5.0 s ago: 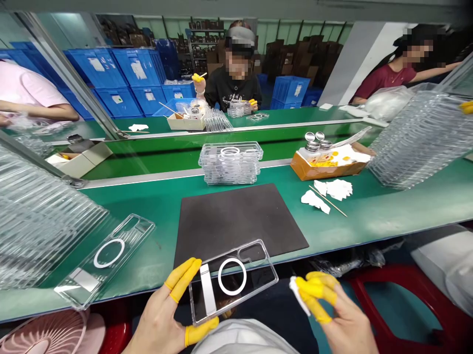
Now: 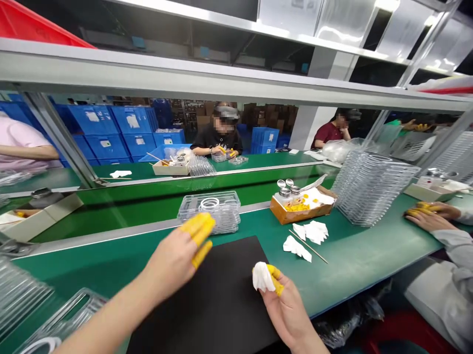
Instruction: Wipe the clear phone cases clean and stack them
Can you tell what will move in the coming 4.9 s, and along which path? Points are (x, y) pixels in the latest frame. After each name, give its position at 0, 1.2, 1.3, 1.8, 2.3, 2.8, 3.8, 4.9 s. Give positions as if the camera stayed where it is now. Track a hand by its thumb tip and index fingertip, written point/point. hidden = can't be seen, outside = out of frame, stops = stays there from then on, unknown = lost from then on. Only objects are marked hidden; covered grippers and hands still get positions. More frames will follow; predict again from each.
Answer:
clear phone case with white ring: (209, 204) (215, 325) (214, 330) (214, 330) (214, 332) (211, 337) stops
white wiping cloth: (262, 277) (283, 189) (276, 213) (171, 351) (181, 343) (217, 326) (226, 323) (245, 317)
left hand: (211, 248)/(217, 233) outside/(174, 309) outside/(173, 314) outside/(170, 319) outside/(176, 316) outside/(174, 310) outside/(170, 311) outside/(175, 322)
right hand: (270, 277)/(264, 268) (285, 189)/(287, 190) (278, 218)/(279, 218) (184, 326)/(168, 343) outside (222, 320)/(210, 333) (226, 326)/(213, 337) (255, 318)/(249, 323)

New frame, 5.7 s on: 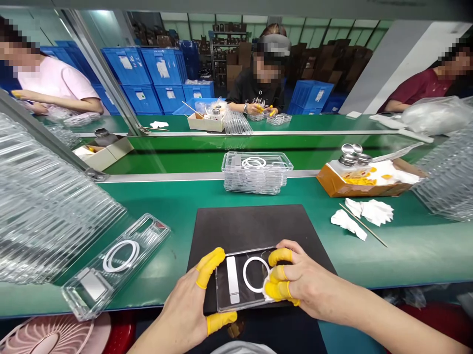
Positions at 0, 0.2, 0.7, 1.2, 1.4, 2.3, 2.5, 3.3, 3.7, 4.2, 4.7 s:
clear phone case with white ring: (257, 276) (259, 277) (258, 276) (257, 277) (258, 275) (268, 278) (273, 301) (272, 296) stops
white wiping cloth: (269, 288) (286, 271) (270, 257) (244, 280) (278, 277) (321, 240) (302, 254) (227, 311) (260, 323) (248, 285) (267, 290)
left hand: (224, 307)/(220, 253) (225, 306)/(220, 252) (228, 309)/(220, 251) (228, 311)/(221, 251) (231, 312)/(224, 253) (240, 306)/(228, 245) (246, 350)/(229, 278) (260, 352)/(239, 274) (259, 353)/(241, 280) (257, 344)/(243, 280) (253, 347)/(235, 276)
right hand: (280, 288)/(272, 304) (295, 270)/(284, 276) (277, 262)/(267, 267) (266, 274)/(252, 283) (284, 275)/(273, 275) (329, 238)/(321, 231) (303, 257)/(306, 247) (245, 311)/(223, 314) (275, 326)/(256, 328) (263, 286)/(248, 290) (279, 300)/(262, 299)

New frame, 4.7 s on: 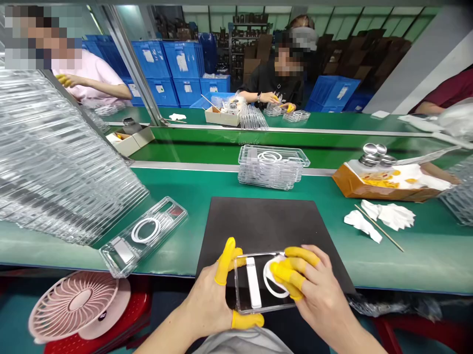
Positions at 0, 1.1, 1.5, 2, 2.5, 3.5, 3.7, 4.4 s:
clear phone case with white ring: (278, 279) (273, 300) (271, 299) (272, 297) (272, 278) (277, 258) stops
white wiping cloth: (276, 272) (304, 297) (279, 284) (274, 264) (317, 285) (299, 240) (294, 242) (294, 242)
left hand: (258, 321)/(246, 258) (247, 335)/(234, 274) (247, 334)/(237, 273) (249, 335)/(237, 273) (247, 304)/(239, 255) (251, 268)/(245, 267) (248, 270)/(253, 262) (250, 276)/(253, 272)
right hand: (286, 282)/(270, 279) (326, 308)/(310, 305) (293, 292)/(278, 291) (294, 259)/(288, 269) (331, 296)/(320, 291) (302, 242)/(305, 228) (295, 246)/(299, 231) (293, 248)/(298, 230)

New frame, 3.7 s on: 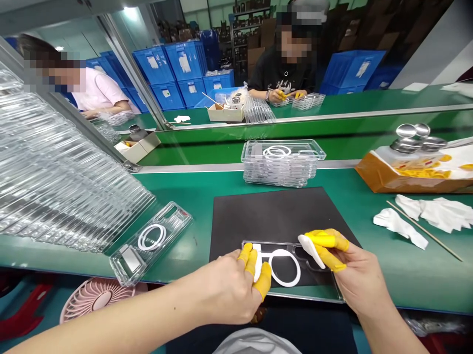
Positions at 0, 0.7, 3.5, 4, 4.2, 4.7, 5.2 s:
clear phone case with white ring: (290, 269) (289, 270) (282, 265) (289, 320) (289, 338) (283, 328) (279, 306)
white wiping cloth: (310, 250) (310, 250) (399, 136) (359, 191) (336, 222) (334, 225) (279, 316)
left hand: (257, 282)/(262, 272) (259, 289)/(262, 284) (254, 295)/(249, 239) outside/(238, 279) outside/(235, 295) outside/(227, 283) (252, 338)/(231, 276)
right hand: (311, 255)/(315, 237) (310, 256)/(314, 236) (400, 138)/(411, 138) unknown

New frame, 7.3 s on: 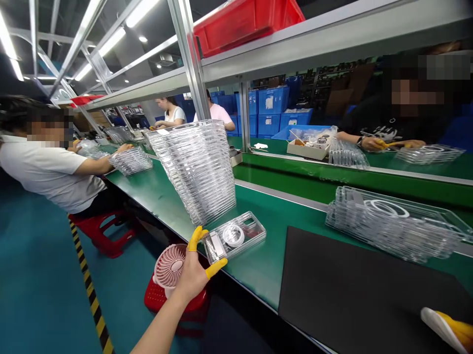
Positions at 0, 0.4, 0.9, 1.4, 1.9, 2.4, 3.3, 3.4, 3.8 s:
clear phone case with white ring: (392, 209) (392, 209) (407, 201) (388, 264) (366, 334) (369, 336) (365, 334) (367, 335) (368, 339)
white wiping cloth: hidden hidden outside outside (406, 338) (319, 301) (342, 305) (348, 326) (370, 347)
left hand: (221, 255)/(201, 228) (262, 255)/(263, 258) (382, 206)/(385, 208) unknown

